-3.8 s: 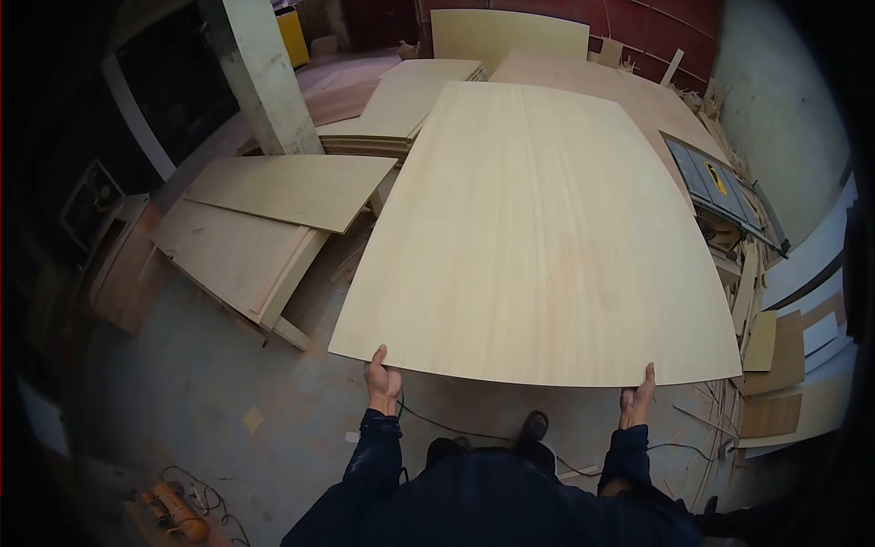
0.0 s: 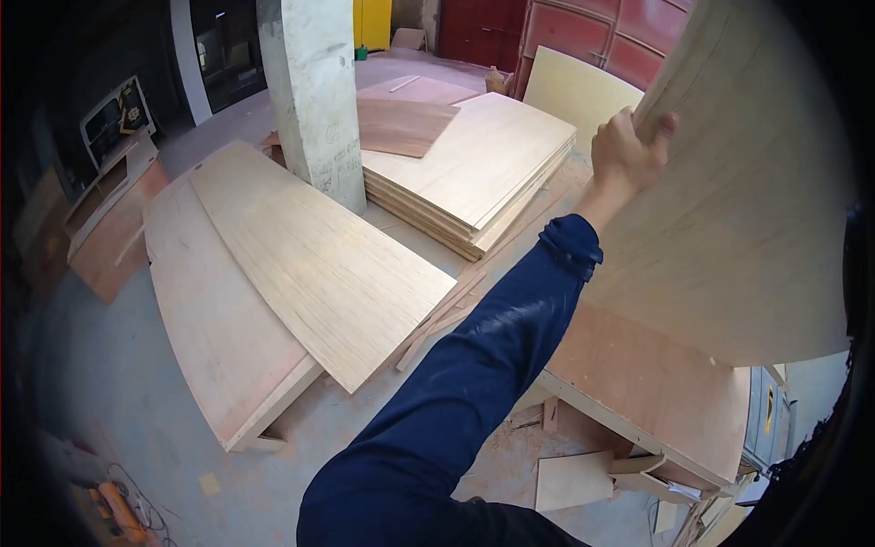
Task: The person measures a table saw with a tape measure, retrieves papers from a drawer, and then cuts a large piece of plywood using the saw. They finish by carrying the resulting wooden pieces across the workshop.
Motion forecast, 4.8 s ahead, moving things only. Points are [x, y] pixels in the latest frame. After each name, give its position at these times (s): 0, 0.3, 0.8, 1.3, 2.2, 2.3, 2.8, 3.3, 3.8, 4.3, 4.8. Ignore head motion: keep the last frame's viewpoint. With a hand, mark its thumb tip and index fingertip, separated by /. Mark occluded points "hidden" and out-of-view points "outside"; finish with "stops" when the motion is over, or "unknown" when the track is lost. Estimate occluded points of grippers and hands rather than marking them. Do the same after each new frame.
large pale plywood sheet: [725, 191] [728, 192] [753, 248] [696, 210] [706, 202] [729, 217] [705, 196] [705, 164] [708, 164] [713, 157] [697, 158]
left hand: [681, 119]/[643, 134] [668, 90]/[636, 108] [630, 71]/[599, 60] [638, 113]/[615, 86] [640, 95]/[607, 97] [627, 87]/[596, 92] [643, 93]/[610, 93] [652, 84]/[621, 86] stops

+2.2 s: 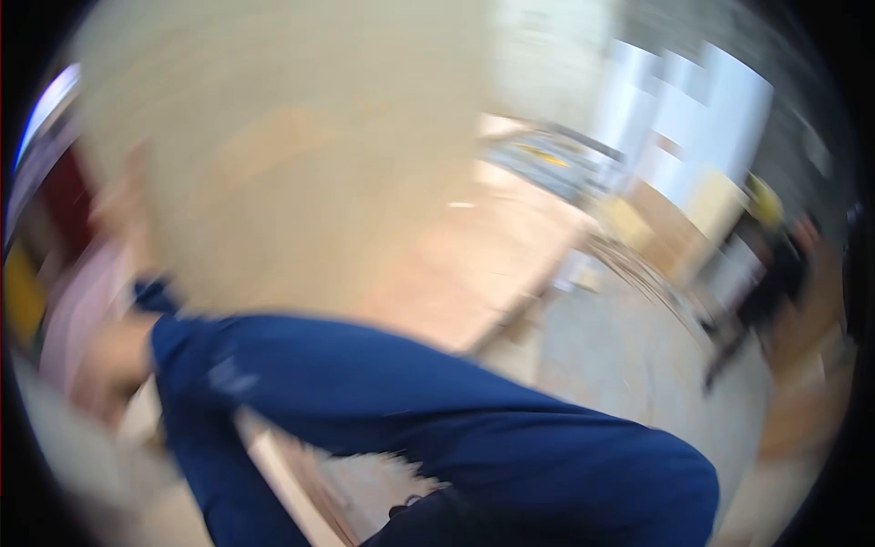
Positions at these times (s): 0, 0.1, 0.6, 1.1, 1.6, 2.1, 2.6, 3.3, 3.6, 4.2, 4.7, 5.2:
large pale plywood sheet: [294, 157] [333, 131] [285, 157] [244, 145] [246, 141] [242, 129] [228, 156] [226, 167] [228, 162] [243, 197] [254, 221] [259, 226]
left hand: [142, 169]/[129, 209] [131, 177]/[121, 215] [149, 156]/[130, 198] [139, 147]/[124, 187] [138, 147]/[123, 186] [136, 150]/[120, 190] stops
right hand: [130, 419]/[114, 423] [142, 377]/[133, 374] [142, 369]/[135, 350] [133, 366]/[96, 330] [133, 368]/[95, 336] [147, 368]/[112, 344] [403, 390]/[395, 372] [393, 390]/[396, 357] [394, 388]/[396, 358] unknown

